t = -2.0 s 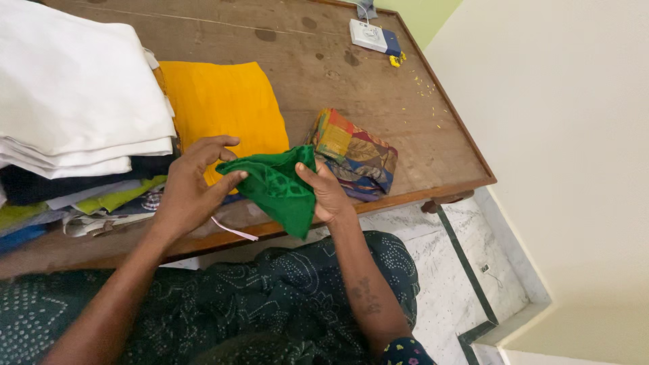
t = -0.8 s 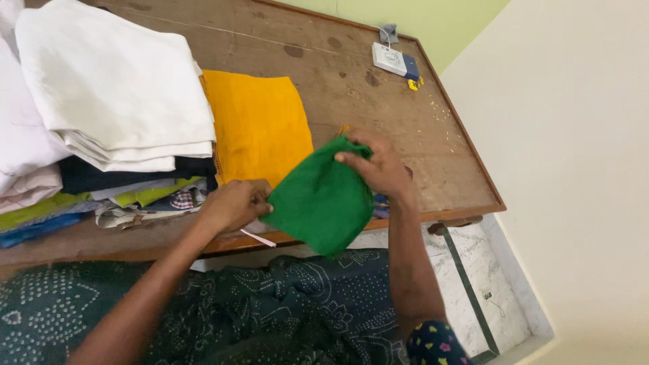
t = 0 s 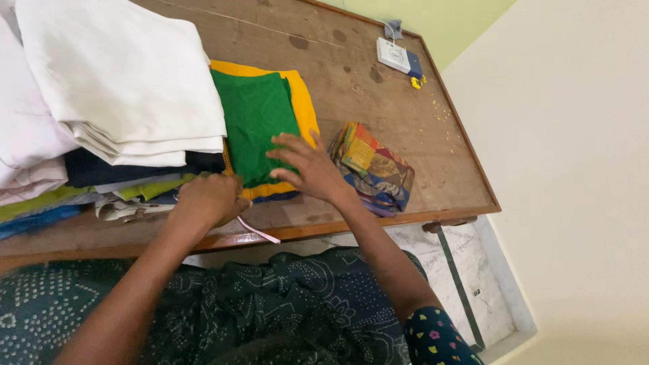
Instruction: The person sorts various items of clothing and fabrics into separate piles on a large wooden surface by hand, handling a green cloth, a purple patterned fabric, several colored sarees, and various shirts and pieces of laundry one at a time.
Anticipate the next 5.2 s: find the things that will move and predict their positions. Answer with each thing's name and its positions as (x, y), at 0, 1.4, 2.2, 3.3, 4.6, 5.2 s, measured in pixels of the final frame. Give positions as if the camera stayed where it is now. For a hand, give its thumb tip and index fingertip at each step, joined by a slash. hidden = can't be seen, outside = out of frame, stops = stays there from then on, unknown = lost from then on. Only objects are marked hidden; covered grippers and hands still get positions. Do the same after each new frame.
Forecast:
green cloth: (253, 124) (273, 121) stops
multicolored leaf-print fabric: (373, 167) (373, 167) (374, 159) (328, 193) (282, 105) (271, 99)
purple patterned fabric: (377, 209) (377, 209) (377, 209) (377, 209) (361, 163) (361, 160)
left hand: (248, 207)/(235, 191) (252, 230)/(254, 210) (239, 230)/(238, 214) (290, 195)/(293, 169) (297, 121)/(273, 81) (286, 118)/(264, 92)
right hand: (271, 184)/(267, 161) (334, 182)/(353, 150) (339, 173)/(345, 145) (344, 146)/(340, 142) (367, 135)/(370, 124) (349, 167)/(354, 150)

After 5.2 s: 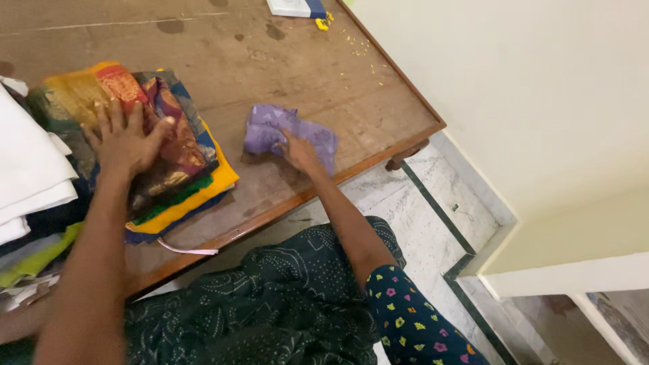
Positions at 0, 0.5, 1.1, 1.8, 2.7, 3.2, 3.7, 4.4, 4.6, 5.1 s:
purple patterned fabric: (289, 137) (235, 180) (153, 200) (167, 211) (187, 266) (171, 242) (317, 103) (341, 126) (332, 125) (347, 143)
left hand: (173, 124)/(137, 100) (130, 211)/(195, 175) (139, 209)/(187, 182) (107, 235)/(138, 207) (131, 243)/(72, 200) (100, 220)/(65, 194) (121, 222)/(124, 205) (152, 213)/(155, 204) (154, 213)/(156, 203) (130, 212)/(136, 204)
right hand: (281, 147)/(280, 128) (272, 127)/(253, 123) (170, 221)/(175, 171) (258, 144)/(234, 142) (237, 208)/(219, 198) (229, 185)/(213, 192) (352, 93)/(336, 85) (371, 109)/(374, 110) (367, 115)/(387, 112) (308, 130)/(320, 106)

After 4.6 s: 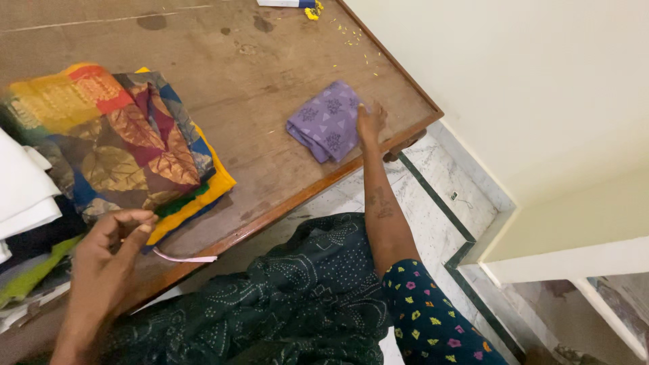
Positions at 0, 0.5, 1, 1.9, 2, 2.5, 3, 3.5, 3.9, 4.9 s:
multicolored leaf-print fabric: (112, 142) (112, 142) (111, 162) (106, 260) (111, 274) (188, 277) (333, 114) (334, 116) (331, 120) (361, 142)
purple patterned fabric: (327, 122) (334, 163) stops
left hand: (146, 228)/(148, 217) (121, 229)/(127, 220) (82, 221)/(87, 212) (112, 220)/(149, 201) (121, 226)/(159, 209) (201, 216)/(175, 184) (101, 219)/(126, 208) (97, 229)/(133, 224) (123, 234)/(150, 230) (158, 276)/(154, 251)
right hand: (362, 107)/(383, 103) (302, 128)/(312, 102) (155, 225)/(103, 173) (201, 284)/(142, 238) (215, 276)/(156, 226) (232, 215)/(213, 203) (363, 120)/(351, 120) (350, 117)/(348, 114) (349, 108)/(371, 90) (283, 210)/(286, 207)

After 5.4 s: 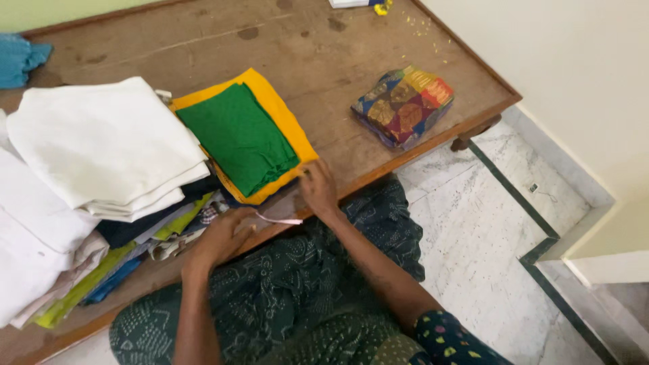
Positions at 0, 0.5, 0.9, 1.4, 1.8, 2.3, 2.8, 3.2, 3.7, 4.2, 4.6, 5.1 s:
green cloth: (238, 137) (239, 125) (235, 143) (279, 220) (304, 206) (397, 83) (380, 111) stops
yellow cloth: (282, 122) (282, 122) (282, 122) (282, 122) (282, 122) (282, 122) (282, 122) (282, 122) (200, 122) (228, 141) (212, 140) (192, 124)
left hand: (253, 228)/(253, 211) (234, 219)/(235, 210) (217, 192)/(247, 176) (241, 209)/(279, 200) (251, 203)/(281, 198) (242, 195)/(271, 197) (253, 199)/(271, 199) (220, 202)/(227, 199) (211, 200)/(222, 196) (213, 201)/(211, 197) (216, 196)/(212, 184) (155, 214)/(182, 179)
right hand: (302, 174)/(303, 168) (244, 173)/(252, 165) (251, 179)/(263, 173) (309, 204)/(310, 187) (320, 208)/(315, 194) (419, 80)/(423, 68) (332, 158)/(333, 143) (263, 204)/(240, 174) (247, 121)/(232, 109) (290, 143)/(306, 121) (277, 117)/(281, 116) (240, 70)/(244, 72)

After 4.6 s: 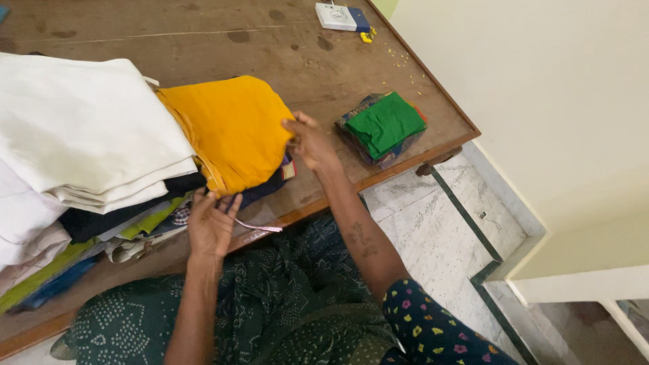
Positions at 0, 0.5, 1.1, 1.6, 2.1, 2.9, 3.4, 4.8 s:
yellow cloth: (231, 134) (223, 113) (227, 140) (222, 143) (216, 119) (283, 57) (437, 72) (382, 116)
left hand: (216, 193)/(210, 182) (164, 202)/(190, 171) (204, 196)/(203, 189) (225, 194)/(217, 189) (230, 184)/(226, 164) (226, 202)/(230, 195) (230, 203)/(234, 197) (262, 260)/(255, 242)
right hand: (285, 122)/(287, 121) (259, 72)/(260, 74) (282, 126)/(265, 127) (199, 128)/(189, 88) (261, 136)/(252, 114) outside (404, 47)/(412, 31) (198, 195)/(204, 154)

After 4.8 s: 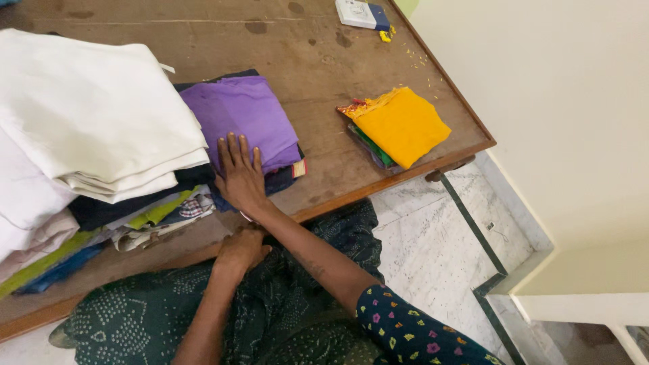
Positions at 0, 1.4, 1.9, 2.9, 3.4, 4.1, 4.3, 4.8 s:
plain violet cloth: (243, 124) (368, 150) (417, 98) (415, 117) stops
blue and yellow printed cloth: hidden (240, 122) (240, 122) (240, 122) (242, 119) (257, 209) (276, 222) (305, 188)
left hand: (269, 250)/(264, 232) (271, 253)/(268, 230) (270, 251)/(267, 226) (273, 256)/(272, 228) (271, 256)/(269, 233) (256, 198)/(270, 189) (271, 209)/(283, 204) (252, 200)/(253, 192)
right hand: (212, 181)/(221, 140) (402, 155)/(392, 146) (413, 137)/(416, 133) (217, 187)/(227, 139) (239, 172)/(217, 158) (307, 243)/(289, 232) (321, 197)/(312, 169) (337, 189)/(333, 177)

